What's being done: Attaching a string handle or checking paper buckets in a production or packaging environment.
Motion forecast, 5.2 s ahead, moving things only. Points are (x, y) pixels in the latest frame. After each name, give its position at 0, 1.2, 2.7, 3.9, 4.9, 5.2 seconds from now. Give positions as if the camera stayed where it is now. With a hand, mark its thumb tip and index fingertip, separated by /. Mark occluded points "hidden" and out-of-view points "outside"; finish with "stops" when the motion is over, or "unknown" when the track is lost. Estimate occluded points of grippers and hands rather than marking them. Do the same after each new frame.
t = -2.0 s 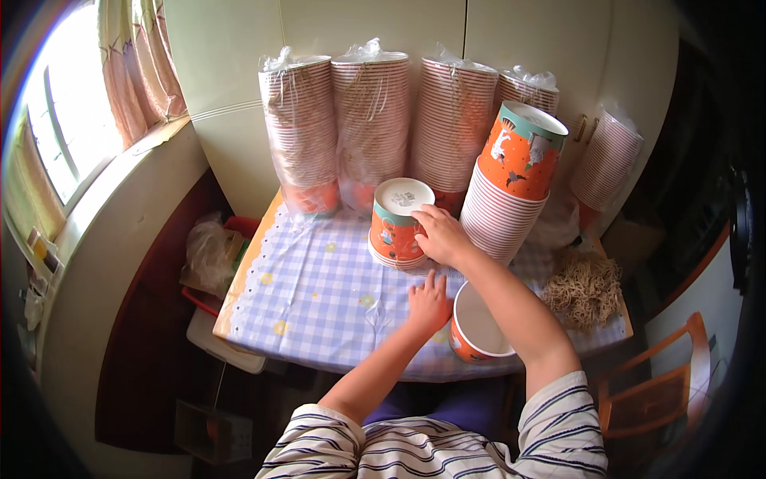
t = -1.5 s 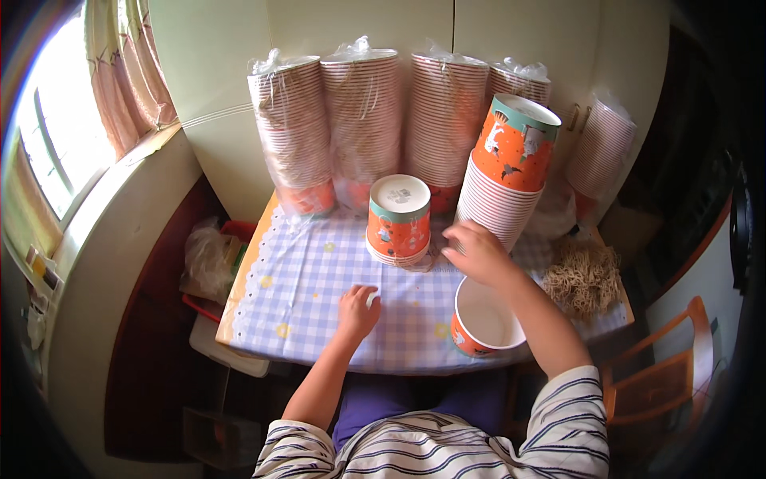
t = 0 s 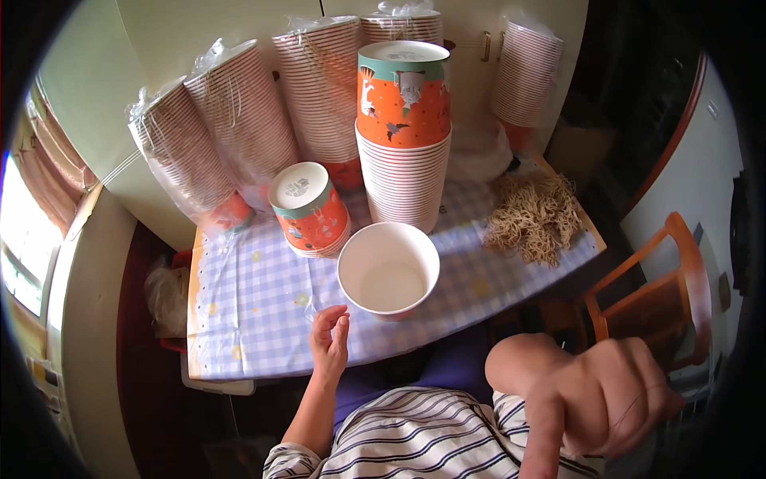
right hand: (675, 407)/(618, 438) (653, 450)/(622, 444) unknown

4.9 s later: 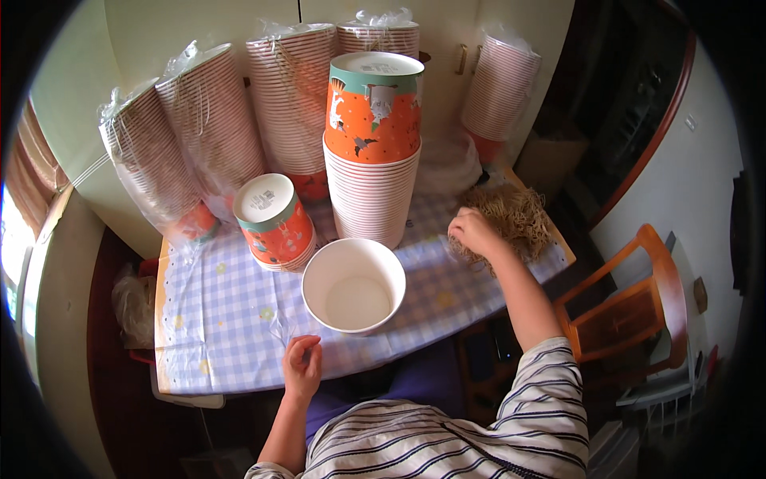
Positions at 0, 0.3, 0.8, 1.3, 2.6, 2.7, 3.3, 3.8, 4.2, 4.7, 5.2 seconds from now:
piece of tan twine: hidden hidden hidden hidden (552, 133) (550, 147) (379, 338) (378, 357) (376, 358) (376, 362) (379, 365)
left hand: (317, 346)/(317, 340) (316, 346)/(317, 340) (316, 348)/(317, 342) (319, 348)/(319, 344) (319, 349)/(319, 344) (319, 349)/(319, 344) (363, 353)/(369, 343) (378, 365)/(378, 352) (375, 366)/(375, 358) (372, 365)/(376, 357) (375, 370)/(374, 364)
right hand: (452, 232)/(452, 232) (458, 213)/(462, 213) (454, 228)/(456, 228) (433, 232)/(435, 226) (579, 6)/(570, 5) (565, 17)/(555, 17) (393, 344)/(377, 325) (384, 359)/(372, 347) (387, 361)/(381, 356) (387, 359)/(384, 355) (388, 366)/(386, 363)

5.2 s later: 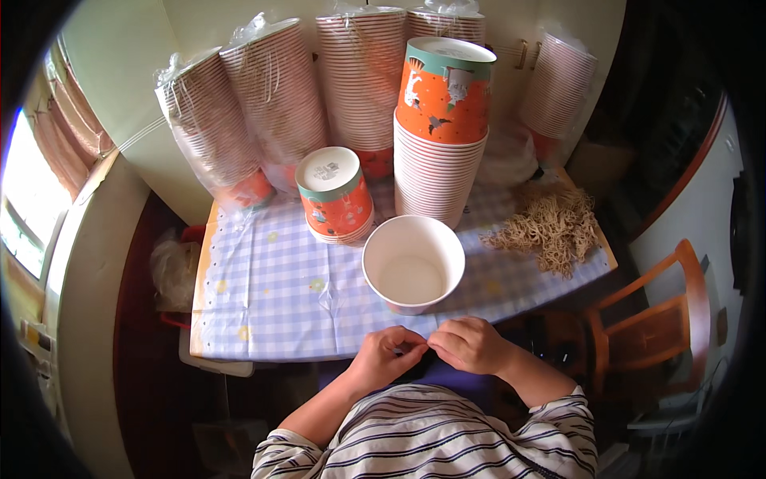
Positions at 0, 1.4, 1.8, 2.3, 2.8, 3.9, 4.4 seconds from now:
piece of tan twine: (427, 344) (385, 263) (379, 264) (377, 266) (383, 288) (397, 321) (398, 323)
left hand: (422, 349)/(422, 342) (351, 284)/(351, 274) (353, 282)/(353, 273) (358, 280)/(358, 270) (359, 289)/(363, 293) (391, 339)/(394, 339) (395, 346)/(390, 331)
right hand: (436, 346)/(436, 341) (381, 267)/(384, 268) (375, 268)/(375, 268) (371, 269)/(370, 269) (393, 284)/(386, 274) (404, 344)/(411, 341) (400, 338)/(405, 334)

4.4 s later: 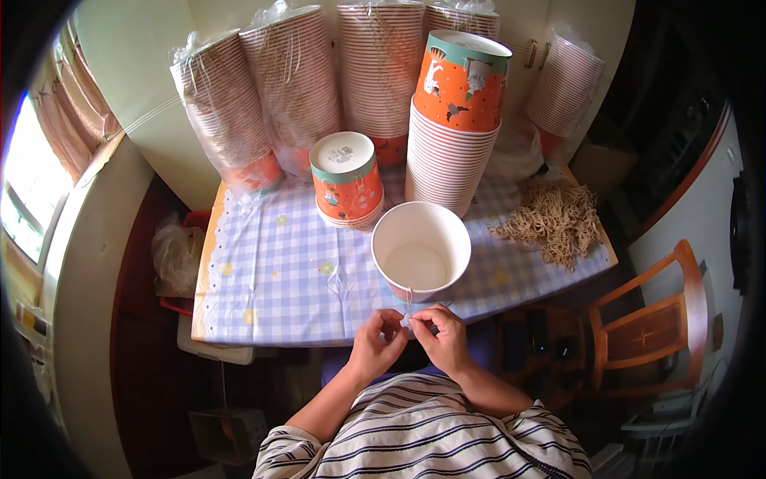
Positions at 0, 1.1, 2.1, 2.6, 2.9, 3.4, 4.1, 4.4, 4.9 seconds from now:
left hand: (404, 330)/(400, 315) (401, 308)/(403, 309) (396, 312)/(394, 303) (396, 310)/(397, 304) (396, 313)/(393, 308) (389, 306)/(390, 305) (403, 306)/(401, 297) (397, 306)/(396, 304) (391, 308)/(393, 304)
right hand: (411, 322)/(415, 317) (409, 305)/(410, 300) (412, 302)/(405, 301) (409, 304)/(403, 303) (408, 298)/(401, 297) (413, 298)/(407, 293) stops

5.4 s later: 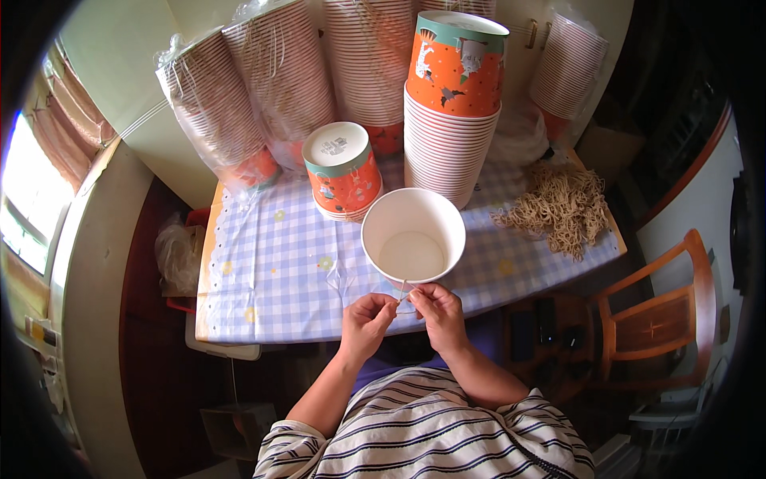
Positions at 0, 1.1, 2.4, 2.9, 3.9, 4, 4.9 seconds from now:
orange paper bucket with white interior: (413, 237) (413, 237) (413, 237) (413, 237) (413, 237) (413, 237) (425, 221)
piece of tan twine: (402, 298) (405, 296) (401, 315) (401, 314) (428, 278) (431, 278) (422, 288)
left hand: (392, 303)/(396, 304) (399, 318)/(400, 320) (408, 337)/(405, 335) (411, 343)/(409, 340) (385, 335)/(380, 318) (390, 309)/(386, 289) (417, 270)/(425, 253)
right hand: (413, 292)/(410, 291) (403, 299)/(402, 300) (410, 290)/(405, 289) (408, 283)/(406, 281) (431, 268)/(428, 269) (431, 269)/(426, 269) (418, 274)/(412, 279)

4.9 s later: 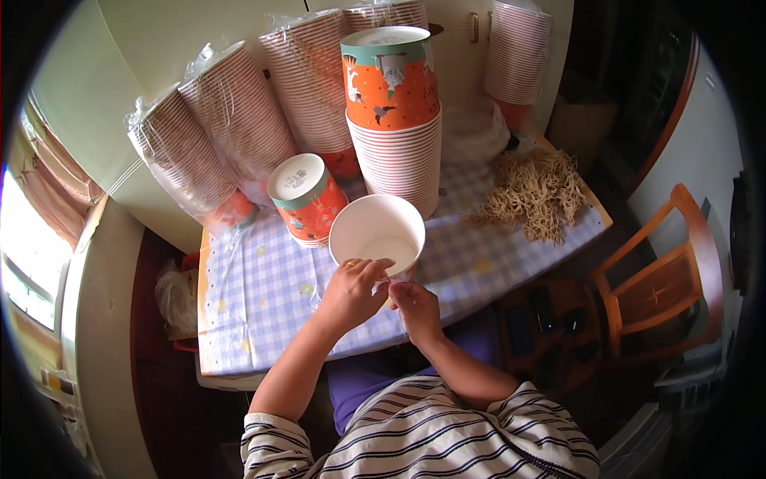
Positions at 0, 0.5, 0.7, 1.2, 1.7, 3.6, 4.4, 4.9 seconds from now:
orange paper bucket with white interior: (377, 237) (378, 237) (376, 237) (376, 252) (403, 245) stops
piece of tan twine: (396, 299) (397, 297) (397, 297) (408, 318) (428, 293) (395, 341) (436, 312) (387, 341)
left hand: (386, 284)/(389, 266) (389, 282)/(396, 266) (388, 284)/(395, 266) (404, 333)/(404, 312) (343, 342)/(351, 349) (384, 349)/(392, 353) (385, 350)/(388, 348) (380, 350)/(382, 341)
right hand: (392, 287)/(388, 292) (394, 285)/(391, 288) (393, 287)/(390, 289) (408, 290)/(401, 295) (464, 251)/(460, 252) (393, 347)/(390, 340) (397, 350)/(393, 344) (396, 344)/(395, 339)

